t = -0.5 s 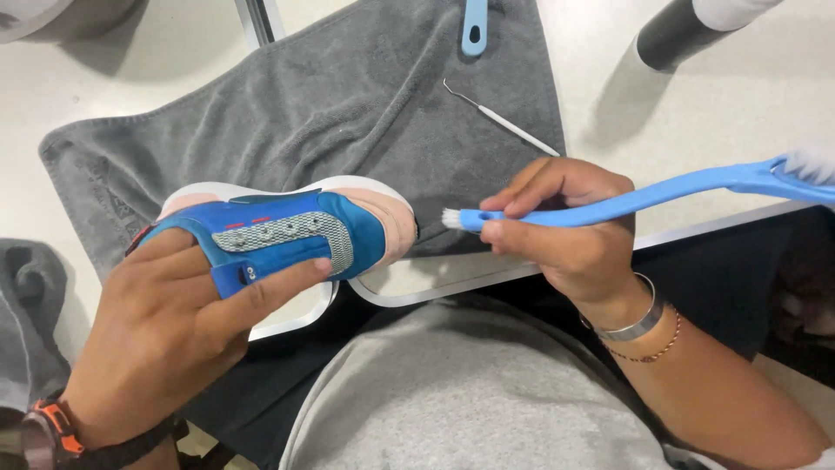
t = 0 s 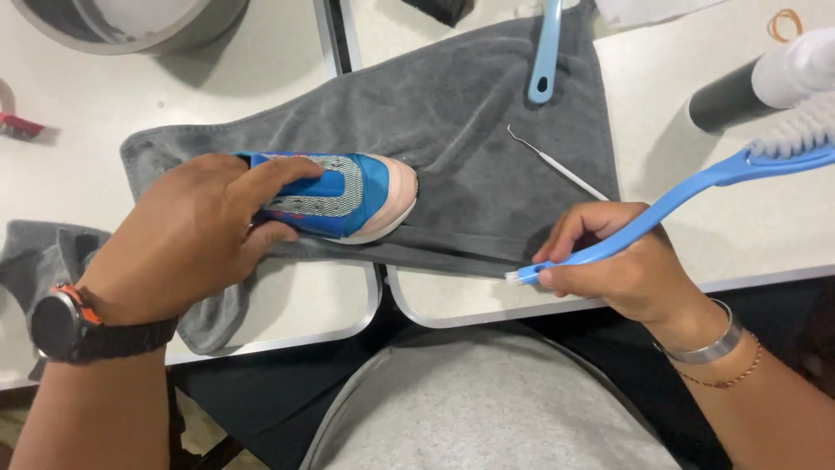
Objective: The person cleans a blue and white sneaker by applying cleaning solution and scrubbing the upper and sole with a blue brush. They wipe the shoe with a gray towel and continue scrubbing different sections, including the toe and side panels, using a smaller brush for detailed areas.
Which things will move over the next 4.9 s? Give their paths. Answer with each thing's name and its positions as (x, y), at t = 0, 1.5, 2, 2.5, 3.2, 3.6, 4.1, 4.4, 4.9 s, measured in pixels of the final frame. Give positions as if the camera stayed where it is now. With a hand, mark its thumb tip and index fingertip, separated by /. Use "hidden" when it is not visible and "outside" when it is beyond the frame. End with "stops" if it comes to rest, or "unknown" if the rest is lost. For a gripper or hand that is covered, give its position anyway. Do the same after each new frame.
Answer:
blue and pink sneaker: (313, 196) (305, 147) (311, 180) (308, 179) (328, 184) stops
long blue double-ended brush: (678, 196) (642, 177) (589, 214) (469, 232) (473, 235) (462, 288) (470, 323) (497, 318) (499, 338)
left hand: (287, 235)/(306, 172) (327, 168)/(336, 130) (315, 142)/(326, 134) (310, 148)/(334, 144) (329, 156)/(360, 152) (326, 158)/(356, 155) stops
right hand: (534, 280)/(557, 269) (481, 249)/(501, 238) (464, 258)/(487, 251) (333, 258)/(358, 260) (346, 249)/(372, 261) (325, 295)/(353, 311) (334, 283)/(359, 303) (369, 255)/(392, 278) (366, 268)/(389, 292)

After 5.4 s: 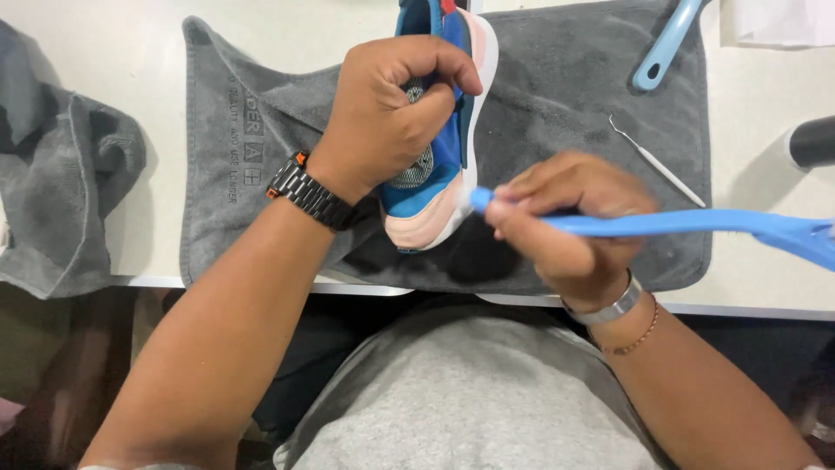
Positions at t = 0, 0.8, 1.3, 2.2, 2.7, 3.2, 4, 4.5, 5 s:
blue and pink sneaker: (437, 128) (443, 121) (442, 121) (441, 124) (453, 124) (457, 124) (430, 128) stops
long blue double-ended brush: (685, 221) (680, 177) (678, 177) (657, 278) (703, 235) (795, 211) (709, 227) (714, 208) (713, 192)
left hand: (437, 91)/(471, 97) (440, 88)/(475, 98) (439, 86)/(475, 94) (440, 92)/(475, 98) (476, 83)/(497, 98) (468, 168)/(468, 103) (464, 139)/(458, 111) stops
right hand: (520, 194)/(518, 215) (493, 167)/(529, 184) (491, 169)/(526, 189) (446, 247)/(480, 266) (516, 184)/(541, 210) (639, 193)/(663, 212) (522, 221)/(549, 235) (523, 201)/(556, 218) (540, 181)/(569, 195)

